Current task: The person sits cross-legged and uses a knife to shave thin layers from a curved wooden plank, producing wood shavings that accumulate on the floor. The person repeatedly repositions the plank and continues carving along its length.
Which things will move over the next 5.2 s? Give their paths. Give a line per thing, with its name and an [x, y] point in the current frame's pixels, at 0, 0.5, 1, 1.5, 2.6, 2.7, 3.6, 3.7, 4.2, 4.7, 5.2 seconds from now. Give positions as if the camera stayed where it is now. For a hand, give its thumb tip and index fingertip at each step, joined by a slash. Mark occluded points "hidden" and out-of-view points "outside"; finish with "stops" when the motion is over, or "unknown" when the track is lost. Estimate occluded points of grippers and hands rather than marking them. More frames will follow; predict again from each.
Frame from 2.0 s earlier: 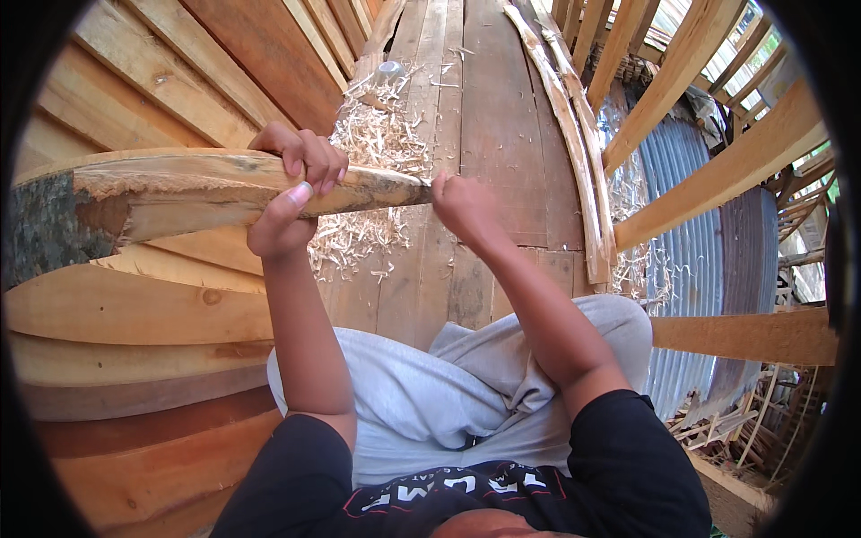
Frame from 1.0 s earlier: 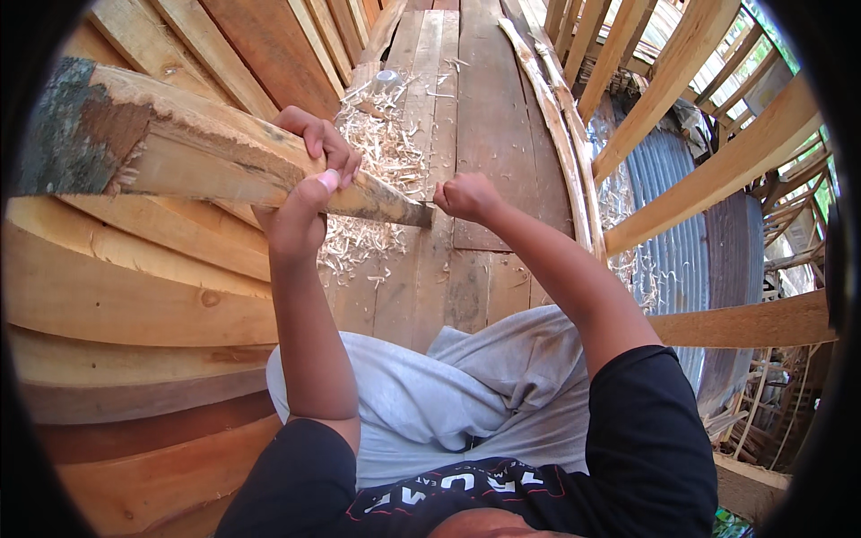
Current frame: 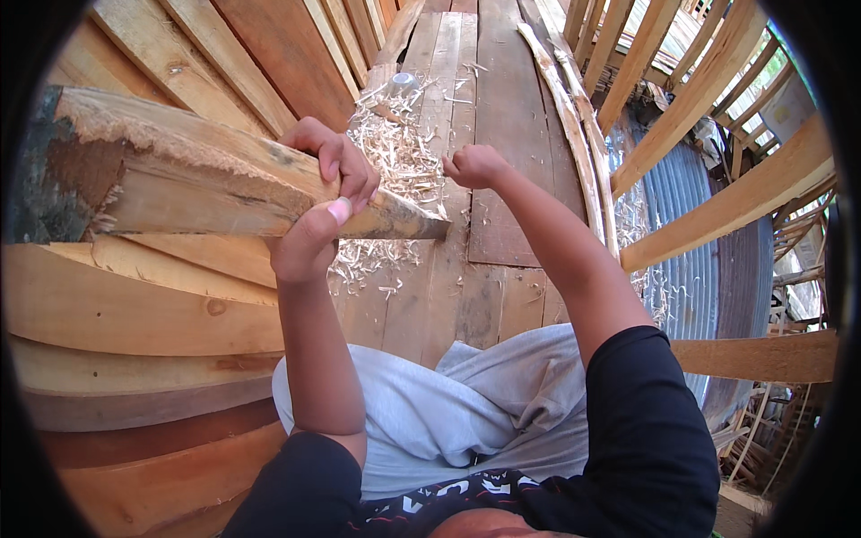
partly debarked wooden pole: [242, 184] [236, 171] [232, 176] [246, 177] [240, 185] [242, 182] [256, 132] [248, 145] [255, 155] [265, 170] [269, 169]
metal-bladed knife: [445, 164] [464, 197] [475, 212] [436, 206] [457, 144] [449, 152] [485, 220] [470, 221] [438, 216] [416, 209] [437, 222]
left hand: [343, 210]/[324, 168] [326, 202]/[314, 166] [326, 207]/[312, 171] [340, 207]/[321, 169] [333, 209]/[316, 170] [339, 210]/[322, 171] [351, 155]/[330, 130] [340, 159]/[317, 142] [358, 162]/[336, 148] [359, 180]/[339, 149] [364, 179]/[342, 145]
right hand: [445, 163]/[465, 175] [478, 199]/[485, 221] [486, 218]/[493, 233] [445, 211]/[456, 236] [475, 160]/[473, 171] [464, 174]/[462, 176] [477, 224]/[481, 225] [470, 231]/[473, 232] [456, 224]/[455, 251] [452, 225]/[453, 241] [463, 229]/[465, 247]

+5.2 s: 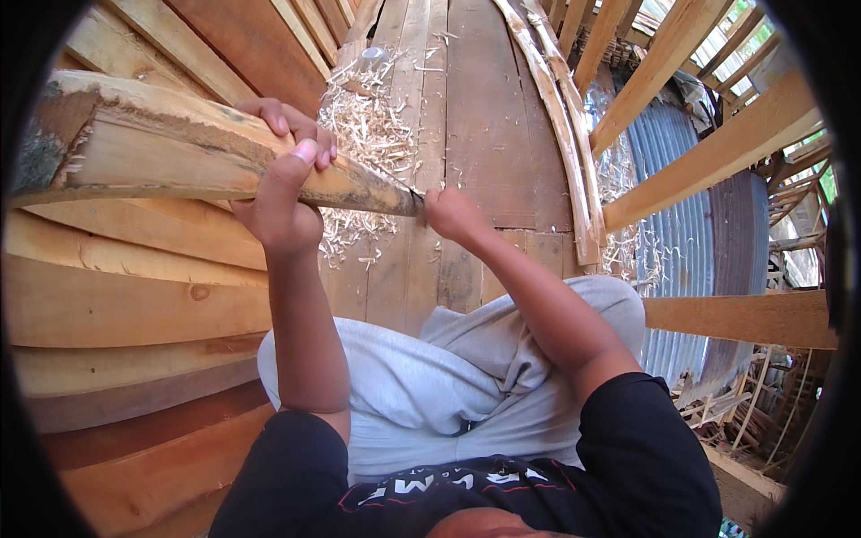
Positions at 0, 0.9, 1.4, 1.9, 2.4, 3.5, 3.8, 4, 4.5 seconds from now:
partly debarked wooden pole: [215, 152] [220, 155] [205, 160] [196, 161] [189, 170] [189, 171] [198, 164] [215, 150] [205, 155]
metal-bladed knife: [408, 188] [428, 195] [423, 203] [400, 179] [377, 184] [388, 187] [409, 190] [429, 189] [425, 188]
left hand: [302, 148]/[280, 119] [331, 169]/[307, 131] [285, 162]/[269, 128] [275, 155]/[254, 130] [274, 157]/[247, 135] [285, 160]/[259, 132] [295, 161]/[268, 131] [309, 154]/[280, 128] [305, 159]/[278, 128]
right hand: [434, 193]/[439, 211] [444, 203]/[446, 205] [442, 207]/[448, 215] [429, 187]/[434, 209] [411, 182]/[419, 207] [416, 190]/[427, 204] [427, 190]/[439, 206] [435, 186]/[442, 206] [439, 189]/[447, 201]

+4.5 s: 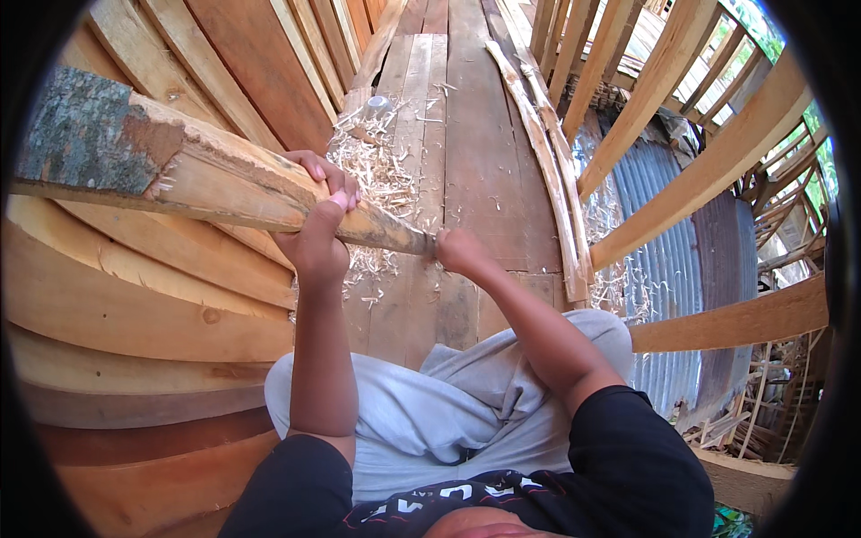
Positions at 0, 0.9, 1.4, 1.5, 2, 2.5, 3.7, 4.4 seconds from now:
partly debarked wooden pole: [249, 184] [242, 190] [250, 188] [260, 184] [258, 182] [236, 185] [258, 206] [248, 206]
metal-bladed knife: [426, 234] [407, 231] [408, 227] [443, 239] [435, 242] [432, 238] [420, 226] [430, 234]
left hand: [339, 199]/[316, 170] [330, 202]/[311, 174] [336, 204]/[319, 173] [343, 201]/[325, 170] [346, 203]/[324, 169] [314, 204]/[293, 171] [342, 216]/[322, 185] [326, 228]/[306, 190]

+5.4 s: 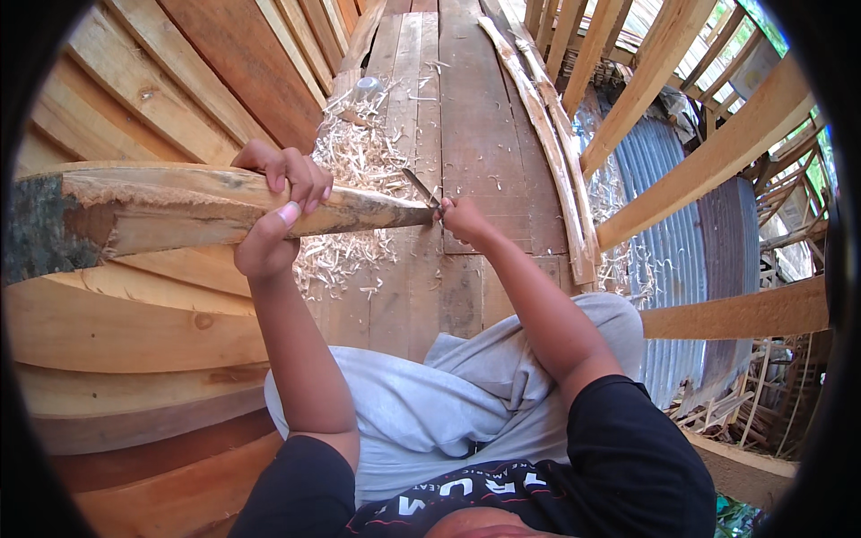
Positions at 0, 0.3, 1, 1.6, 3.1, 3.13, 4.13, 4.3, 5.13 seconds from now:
partly debarked wooden pole: [215, 206] [223, 204] [224, 211] [222, 213] [213, 195] [212, 195] [215, 190] [215, 186] [234, 189]
metal-bladed knife: [426, 192] [422, 191] [465, 197] [429, 190] [428, 191] [431, 185] [428, 219] [386, 195] [389, 196]
left hand: [289, 214]/[271, 183] [299, 215]/[279, 184] [304, 220]/[281, 188] [312, 220]/[291, 190] [279, 206]/[264, 172] [278, 206]/[262, 172] [289, 200]/[273, 166] [299, 194]/[283, 162] [328, 201]/[305, 165]
right hand: [439, 196]/[440, 221] [427, 200]/[442, 223] [470, 180]/[466, 201] [436, 194]/[444, 211] [435, 203]/[442, 220] [436, 198]/[441, 216] [422, 223]/[431, 242] [413, 211]/[424, 243] [423, 210]/[429, 242]

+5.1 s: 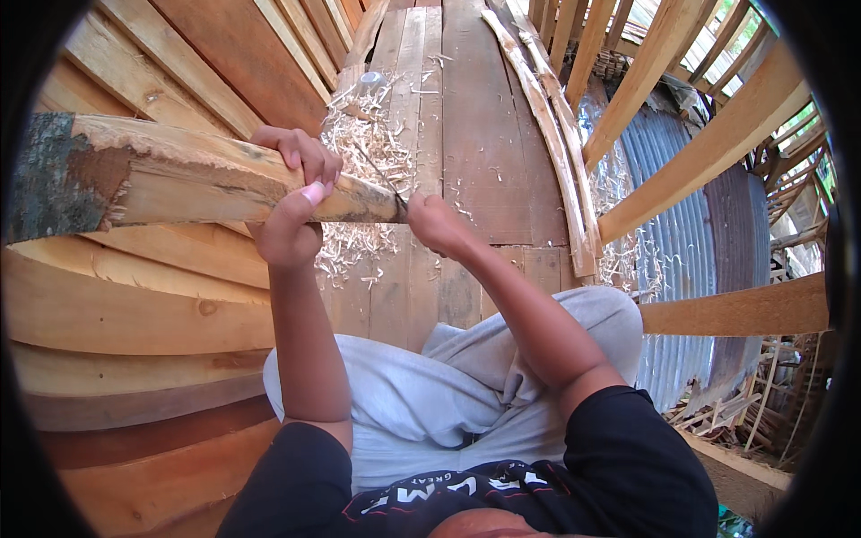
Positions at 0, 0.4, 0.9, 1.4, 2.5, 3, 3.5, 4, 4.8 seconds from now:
partly debarked wooden pole: [229, 180] [225, 189] [226, 177] [234, 179] [230, 167] [214, 180] [222, 179] [201, 199] [224, 218]
metal-bladed knife: [390, 187] [376, 184] [403, 190] [406, 184] [416, 186] [432, 223] [437, 214] [430, 216] [422, 207]
left hand: [314, 190]/[293, 157] [311, 202]/[289, 165] [321, 202]/[298, 170] [337, 211]/[311, 179] [319, 199]/[291, 157] [307, 200]/[284, 171] [311, 195]/[290, 163] [292, 209]/[274, 177] [299, 224]/[278, 189]
right hand: [423, 201]/[429, 232] [416, 198]/[422, 226] [425, 200]/[429, 226] [424, 201]/[429, 224] [435, 206]/[443, 217] [438, 240]/[445, 246] [435, 222]/[443, 220] [440, 203]/[444, 240] [436, 213]/[441, 230]

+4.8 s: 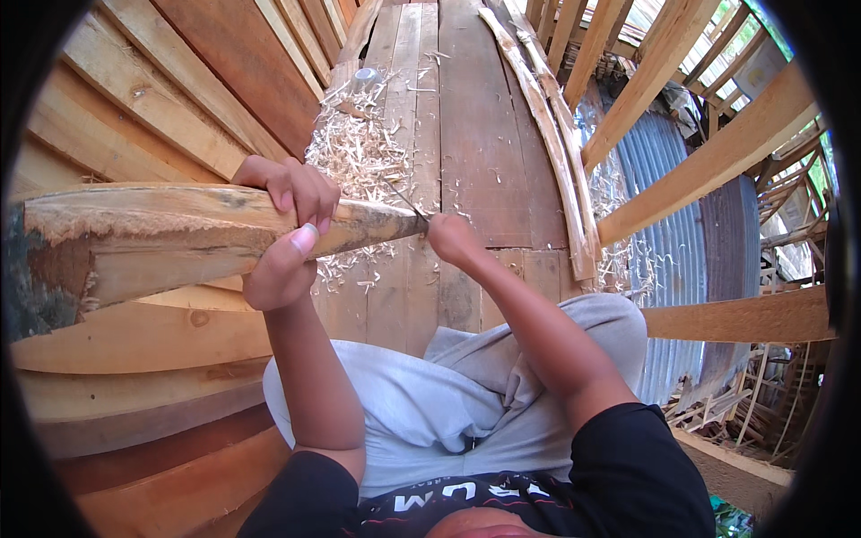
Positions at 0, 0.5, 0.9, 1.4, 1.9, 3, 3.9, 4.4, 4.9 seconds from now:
partly debarked wooden pole: [215, 234] [217, 240] [223, 238] [208, 239] [205, 249] [213, 238] [192, 231] [197, 225] [196, 221]
metal-bladed knife: [414, 210] [430, 217] [403, 203] [411, 215] [394, 218] [423, 214] [382, 220] [378, 214] [422, 219]
left hand: [299, 239]/[274, 200] [302, 248]/[279, 207] [310, 245]/[285, 205] [292, 244]/[265, 207] [290, 249]/[263, 212] [293, 245]/[269, 206] [271, 214]/[241, 186] [289, 213]/[258, 184] [289, 213]/[259, 184]
right hand: [430, 217]/[433, 232] [439, 213]/[443, 230] [426, 206]/[429, 230] [424, 216]/[431, 232] [414, 208]/[422, 238] [432, 221]/[434, 228] [406, 211]/[412, 235] [398, 217]/[406, 240] [419, 219]/[429, 235]

